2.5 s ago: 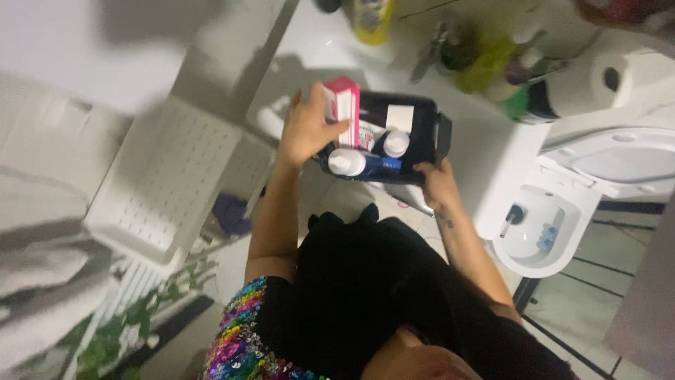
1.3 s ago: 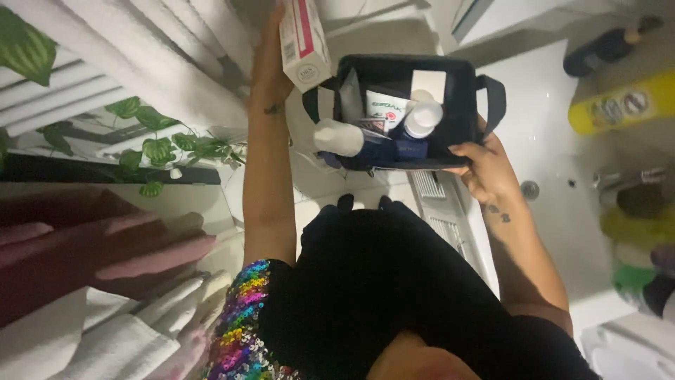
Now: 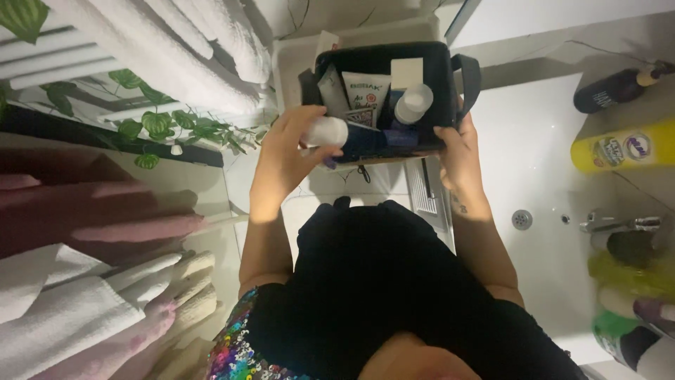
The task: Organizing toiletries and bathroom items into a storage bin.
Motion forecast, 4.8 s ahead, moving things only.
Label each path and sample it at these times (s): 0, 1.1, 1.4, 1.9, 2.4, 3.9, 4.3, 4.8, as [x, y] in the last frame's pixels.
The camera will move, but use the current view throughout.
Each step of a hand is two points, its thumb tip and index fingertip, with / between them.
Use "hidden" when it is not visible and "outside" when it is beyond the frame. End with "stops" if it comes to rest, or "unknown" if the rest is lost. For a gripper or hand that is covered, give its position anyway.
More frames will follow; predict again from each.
black fabric basket with tan base: [385, 101] [395, 106] [400, 110] [405, 105] [405, 105] [402, 103] [398, 102] [397, 102]
purple bottle with white cap: [410, 108] [410, 108] [410, 108] [410, 108] [378, 49] hidden hidden hidden
white and blue box: [406, 76] [406, 76] [406, 76] [406, 76] [406, 76] [432, 68] [425, 74] [286, 6]
left hand: [341, 154]/[322, 110] [331, 56]/[331, 45] [331, 68]/[329, 50] [435, 151]/[439, 97] [367, 61]/[344, 30] [418, 88]/[422, 67] [412, 96]/[432, 52] [294, 36]/[274, 21]
right hand: [438, 132]/[445, 94] [454, 139]/[457, 109] [455, 126]/[463, 129] [460, 124]/[463, 120] [461, 120]/[476, 84] [458, 118]/[473, 79] stops

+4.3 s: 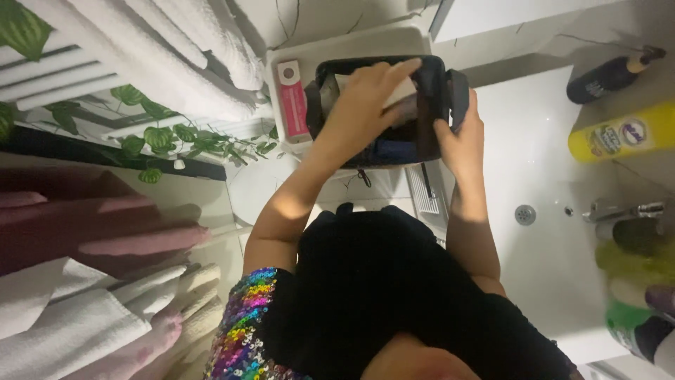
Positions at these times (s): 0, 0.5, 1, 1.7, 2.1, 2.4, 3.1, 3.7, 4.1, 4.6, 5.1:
black fabric basket with tan base: [384, 111] [382, 111] [376, 111] [371, 115] [377, 131] [380, 117] [382, 116] [375, 114] stops
white and blue box: [402, 91] [258, 34] [292, 78] [266, 119] stops
white Bebak tube with green cap: [343, 82] [343, 82] [343, 82] [357, 107] [277, 38] [275, 63] [290, 83] [266, 87] stops
black and white patterned packet: [352, 148] [352, 148] [352, 148] [352, 148] [352, 148] [352, 148] [352, 148] [361, 131] [359, 125] [280, 18] hidden
left hand: [396, 106]/[411, 62] [274, 55]/[252, 43] [295, 107]/[291, 96] [357, 97]/[356, 93] [269, 49]/[257, 37] [269, 67]/[259, 65] [283, 79]/[279, 74] [366, 133]/[367, 128] [357, 115]/[355, 106] [259, 22]/[237, 3] [309, 73]/[304, 57]
right hand: [440, 121]/[452, 86] [439, 123]/[451, 86] [436, 118]/[444, 78] [391, 122]/[404, 90] [364, 192]/[368, 146] [372, 174]/[363, 164] [373, 167]/[367, 157] [364, 171]/[366, 162] [363, 172]/[362, 163] [368, 178]/[363, 170] [370, 176]/[365, 169]

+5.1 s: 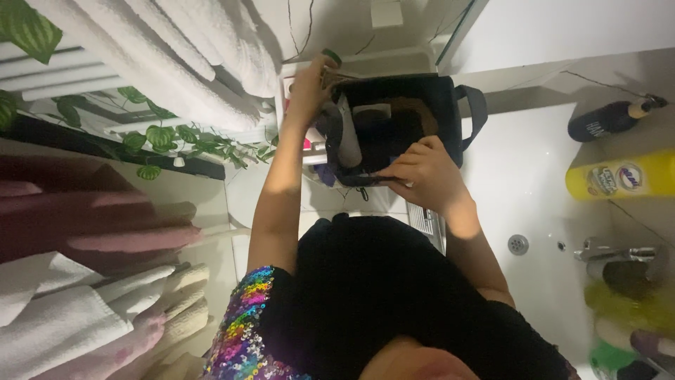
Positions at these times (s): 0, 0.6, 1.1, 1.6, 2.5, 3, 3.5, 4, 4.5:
black fabric basket with tan base: [392, 127] [392, 129] [394, 125] [397, 130] [398, 135] [394, 131] [396, 133] [395, 140] [399, 134]
blue and grey package: [371, 112] [380, 111] [391, 111] [359, 32] hidden hidden hidden hidden hidden
white and peach Himalaya tube: [347, 133] [347, 133] [347, 133] [347, 133] [347, 133] [346, 120] [375, 86] [372, 60] [375, 76]
left hand: [334, 77]/[331, 62] [381, 127]/[380, 126] [371, 122]/[376, 112] [330, 42]/[334, 30] [358, 69]/[362, 61] [353, 153]/[351, 139] [328, 87]/[350, 58] [352, 69]/[351, 44] [357, 79]/[359, 67]
right hand: [386, 184]/[382, 176] [384, 185]/[384, 176] [382, 182]/[383, 175] [392, 191]/[388, 183] [392, 191]/[389, 182] [389, 190]/[382, 182] [390, 190]/[387, 180] [395, 198]/[381, 185] [397, 191]/[385, 180]

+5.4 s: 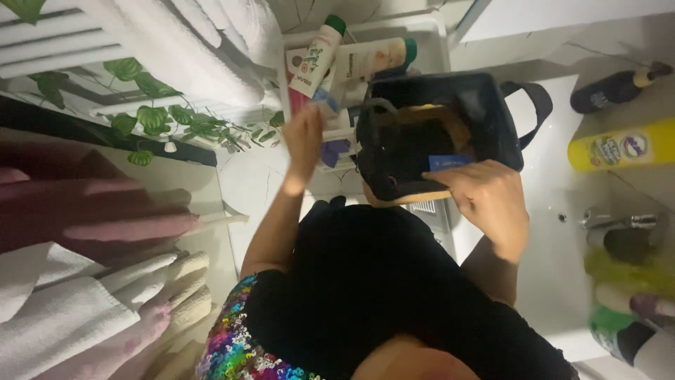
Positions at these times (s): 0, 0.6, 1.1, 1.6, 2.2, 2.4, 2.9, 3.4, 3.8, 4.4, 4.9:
black fabric basket with tan base: [438, 137] [443, 174] [452, 185] [559, 200] [562, 195] [575, 192] [569, 172] [518, 185] [527, 168] [524, 175] [509, 170]
small bright blue box: [450, 165] [450, 165] [450, 165] [450, 165] [450, 165] [626, 193] [615, 177] [501, 81] [531, 106] stops
slim lilac cosmetic stick: [368, 167] [368, 167] [368, 167] [368, 167] [368, 167] [368, 167] hidden hidden hidden [479, 174] [516, 76]
purple cloth: [334, 151] hidden hidden [495, 208] [614, 206] [655, 204] [641, 154] [536, 166] [527, 147] [545, 153] [508, 152]
left hand: [315, 112]/[321, 124] [355, 141]/[348, 137] [356, 136]/[352, 133] [422, 164]/[432, 145] [487, 173]/[496, 138] [498, 173]/[506, 139] [486, 159]/[488, 125] [456, 166]/[455, 138] [450, 158]/[445, 124] [464, 155]/[450, 124] [447, 159]/[439, 129]
right hand: [455, 182]/[434, 173] [449, 214]/[430, 201] [457, 230]/[440, 213] [509, 246]/[509, 222] [525, 206]/[545, 193] [559, 187]/[591, 167] [542, 189]/[570, 168] [488, 88]/[488, 58] [488, 148]/[495, 138] [470, 176]/[466, 171] [510, 62]/[502, 44]

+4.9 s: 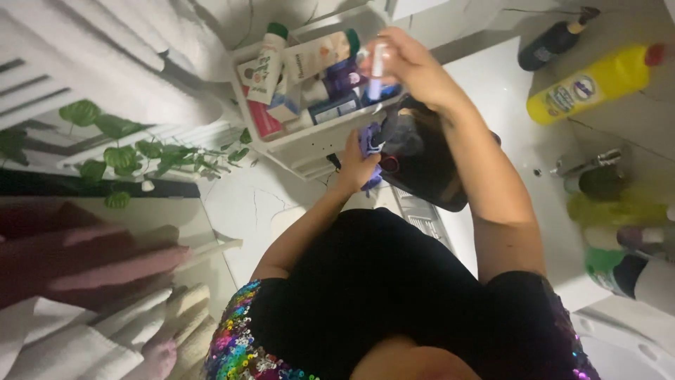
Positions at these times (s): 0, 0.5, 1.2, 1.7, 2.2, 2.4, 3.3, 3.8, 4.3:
black fabric basket with tan base: [435, 153] [434, 150] [466, 162] [490, 163] [481, 164] [486, 165] [483, 167] [492, 166] [499, 165]
slim lilac cosmetic stick: [377, 72] [334, 83] [348, 110] stops
purple cloth: [371, 148] [366, 153] [400, 138] [413, 119] [526, 128] [527, 137] [518, 129] [529, 121] [498, 126]
left hand: [376, 155]/[362, 129] [373, 157]/[365, 133] [410, 145]/[393, 113] [418, 123]/[419, 102] [507, 146]/[538, 139] [507, 156]/[541, 146] [503, 135]/[541, 117] [508, 126]/[541, 119] [477, 133]/[498, 121]
right hand: [382, 58]/[371, 42] [340, 91]/[333, 80] [524, 178]/[539, 164] [539, 198]/[548, 167] [526, 202]/[530, 184] [528, 202]/[535, 184] [513, 204]/[523, 184] [522, 210]/[533, 193] [522, 214]/[534, 198]

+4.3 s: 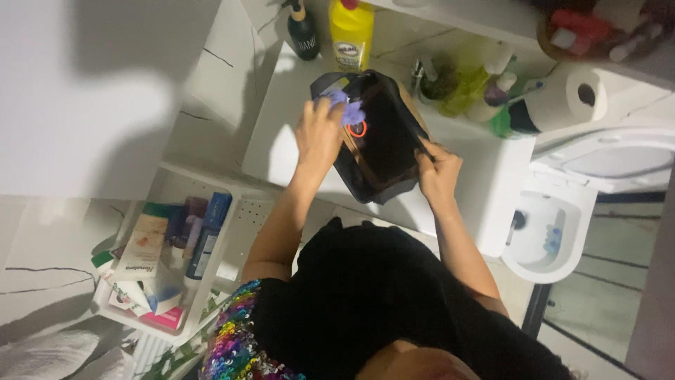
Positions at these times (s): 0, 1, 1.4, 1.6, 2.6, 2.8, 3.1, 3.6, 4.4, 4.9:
black fabric basket with tan base: [372, 135] [387, 122] [404, 104] [398, 100] [372, 160] [375, 156] [385, 147] [386, 149] [394, 144] [415, 154]
purple cloth: [345, 109] [350, 136] [371, 171] [360, 171] [362, 140] [339, 119] [387, 132] [380, 116] [336, 100] [367, 115]
left hand: [336, 127]/[341, 106] [336, 140]/[344, 114] [367, 163]/[367, 151] [365, 164]/[366, 154] [373, 148]/[370, 128] [356, 133]/[350, 114] [403, 127]/[398, 115] [383, 122]/[372, 92] [349, 113]/[347, 91] [354, 123]/[366, 109]
right hand: [422, 155]/[418, 136] [436, 148]/[436, 131] [443, 142]/[443, 127] [440, 140]/[438, 129] [382, 155]/[403, 149] [387, 138]/[404, 141] [383, 156]/[391, 147] [408, 128]/[413, 133] [457, 127]/[448, 131] [493, 135]/[481, 138]

